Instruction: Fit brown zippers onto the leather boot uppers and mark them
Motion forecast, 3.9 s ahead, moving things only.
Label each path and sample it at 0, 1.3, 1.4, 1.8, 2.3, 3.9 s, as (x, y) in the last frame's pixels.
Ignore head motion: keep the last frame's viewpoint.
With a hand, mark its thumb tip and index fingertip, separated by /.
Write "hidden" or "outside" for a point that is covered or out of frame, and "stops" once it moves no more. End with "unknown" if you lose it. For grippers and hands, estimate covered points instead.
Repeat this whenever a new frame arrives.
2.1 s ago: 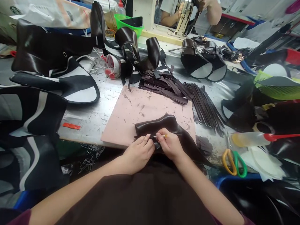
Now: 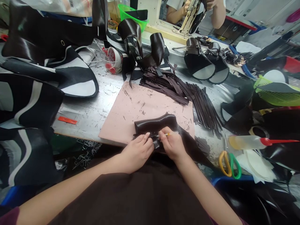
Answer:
brown leather boot upper: (172, 131) (165, 141) (164, 139) (159, 129) (153, 117) (138, 117)
thin yellow and white marking pen: (167, 134) (186, 121) (184, 127) (184, 127) hidden hidden
right hand: (161, 132)/(160, 138) (188, 126)/(186, 130) (201, 120)/(198, 122) (217, 122)/(218, 121) (174, 112)/(176, 106) (144, 114)/(148, 108)

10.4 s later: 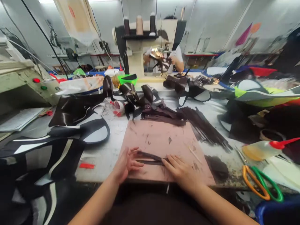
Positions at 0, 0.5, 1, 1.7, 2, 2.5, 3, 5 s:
brown leather boot upper: (129, 95) (129, 95) (129, 95) (129, 95) (129, 95) (131, 110) (146, 133) (156, 141)
brown zipper: (151, 159) (169, 165) (167, 167) (165, 168) (164, 168) (164, 168) (164, 168) (157, 168)
left hand: (131, 147)/(139, 149) (158, 163)/(156, 167) (142, 164)/(138, 168) (136, 161)/(133, 163) (141, 130)/(138, 125) (135, 131)/(139, 135) (129, 139)/(133, 142) (144, 185)/(145, 174)
right hand: (173, 164)/(163, 159) (169, 177)/(163, 165) (167, 180)/(161, 168) (194, 139)/(188, 138) (180, 143)/(177, 142) (152, 129)/(147, 131) (153, 132)/(149, 130) unknown

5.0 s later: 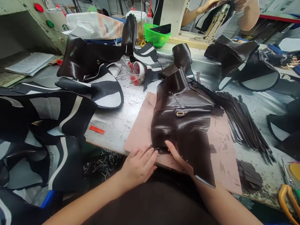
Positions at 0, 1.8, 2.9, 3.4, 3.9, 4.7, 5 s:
brown leather boot upper: (183, 122) (181, 117) (180, 110) (181, 109) (180, 111) (195, 121) (196, 116)
brown zipper: (171, 151) (175, 148) (187, 146) (185, 146) (172, 147) (172, 151) (170, 148)
left hand: (155, 164)/(157, 153) (170, 171)/(170, 148) (180, 172)/(184, 152) (192, 175)/(194, 152) (205, 181)/(202, 151) (203, 168)/(197, 169) (203, 164)/(201, 169)

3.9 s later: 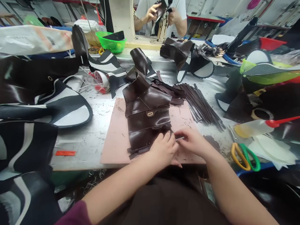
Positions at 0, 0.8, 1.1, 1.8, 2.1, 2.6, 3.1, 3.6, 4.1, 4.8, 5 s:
brown leather boot upper: (148, 112) (153, 119) (151, 114) (166, 112) (168, 112) (168, 112) (168, 112) (162, 111) (163, 113) (161, 115) (161, 115)
brown zipper: (152, 146) (149, 152) (147, 150) (172, 147) (174, 146) (173, 147) (171, 146) (166, 146) (165, 148) (161, 148) (160, 149)
scissors with yellow and green handles: (243, 153) (243, 153) (243, 153) (234, 167) (216, 183) (206, 180) (202, 175) (236, 138) (240, 146) stops
left hand: (181, 167)/(175, 142) (173, 158)/(171, 160) (174, 154)/(174, 158) (200, 148)/(192, 150) (200, 151)/(191, 151) (197, 152)/(193, 153) (198, 152)/(194, 153) (192, 147)/(186, 150) (191, 148)/(188, 150) (193, 152)/(188, 152) (193, 154)/(188, 154)
right hand: (180, 138)/(175, 135) (179, 156)/(177, 155) (187, 156)/(183, 154) (235, 168)/(233, 150) (223, 187)/(206, 170) (209, 180)/(199, 169) (206, 173)/(197, 170) (243, 141)/(244, 137) (212, 133)/(206, 129) (191, 153)/(189, 155) (190, 153)/(190, 155)

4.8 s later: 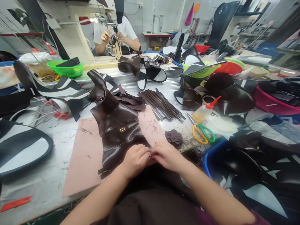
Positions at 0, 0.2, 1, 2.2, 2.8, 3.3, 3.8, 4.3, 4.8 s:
brown leather boot upper: (120, 129) (119, 130) (120, 132) (127, 169) (112, 149) (120, 173) (124, 160) (129, 162) (129, 161)
brown zipper: (124, 162) (123, 163) (127, 167) (118, 171) (100, 140) (119, 160) (123, 157) (110, 174) (111, 181)
left hand: (153, 155)/(150, 157) (153, 158)/(151, 159) (151, 184)/(141, 165) (53, 198)/(65, 184) (92, 145)/(92, 142) (102, 161)/(103, 160) (107, 163)/(110, 161) (108, 173)/(103, 177) (107, 204)/(109, 213)
right hand: (153, 156)/(152, 159) (154, 157)/(153, 159) (168, 158)/(168, 166) (149, 195)/(135, 172) (129, 142)/(124, 139) (136, 180)/(133, 177) (115, 178)/(119, 175) (111, 182)/(118, 179) (114, 182)/(121, 183)

